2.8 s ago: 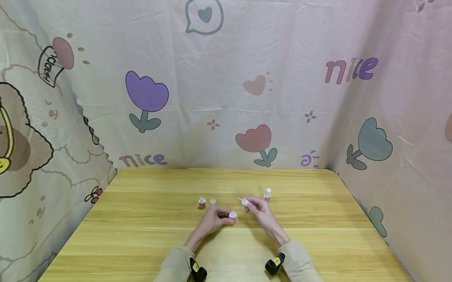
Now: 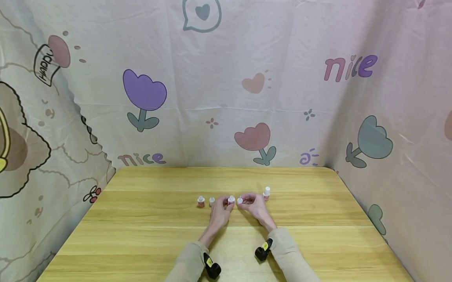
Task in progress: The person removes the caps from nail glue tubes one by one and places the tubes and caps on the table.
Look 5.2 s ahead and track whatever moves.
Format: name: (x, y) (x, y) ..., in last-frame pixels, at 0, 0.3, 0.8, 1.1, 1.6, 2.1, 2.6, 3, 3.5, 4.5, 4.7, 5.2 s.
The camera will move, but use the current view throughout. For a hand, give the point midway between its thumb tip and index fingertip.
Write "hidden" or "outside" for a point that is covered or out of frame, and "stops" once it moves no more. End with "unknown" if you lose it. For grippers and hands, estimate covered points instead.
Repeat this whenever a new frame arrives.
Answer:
left hand: (228, 203) (229, 204) (228, 203) (227, 203) (225, 203) (223, 203) (223, 204) (229, 207) (238, 209) (258, 200) (259, 198) (263, 197)
right hand: (235, 204) (235, 204) (235, 205) (236, 205) (237, 204) (239, 205) (248, 205) (258, 205) (271, 202) (287, 201) stops

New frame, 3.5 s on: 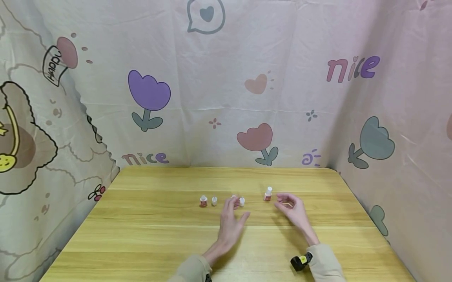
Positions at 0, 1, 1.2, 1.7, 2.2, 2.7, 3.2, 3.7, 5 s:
small pink nail glue bottle: (268, 196) (268, 196) (268, 196) (268, 196) (267, 196) (266, 198) (263, 204) (256, 210) (242, 217)
white nail glue brush cap: (270, 190) (270, 190) (270, 190) (269, 189) (269, 190) (269, 193) (264, 199) (257, 204) (243, 212)
left hand: (241, 208) (260, 200) (261, 197) (265, 197) (267, 200) (266, 201) (262, 208) (255, 214) (241, 223)
right hand: (273, 202) (289, 201) (290, 201) (289, 202) (289, 202) (287, 201) (280, 201) (276, 202) (259, 206)

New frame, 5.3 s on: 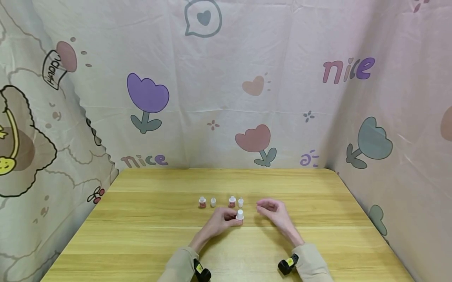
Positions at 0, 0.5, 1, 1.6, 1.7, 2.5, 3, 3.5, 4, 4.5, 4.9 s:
right hand: (253, 209) (246, 213) (237, 217) (233, 217) stops

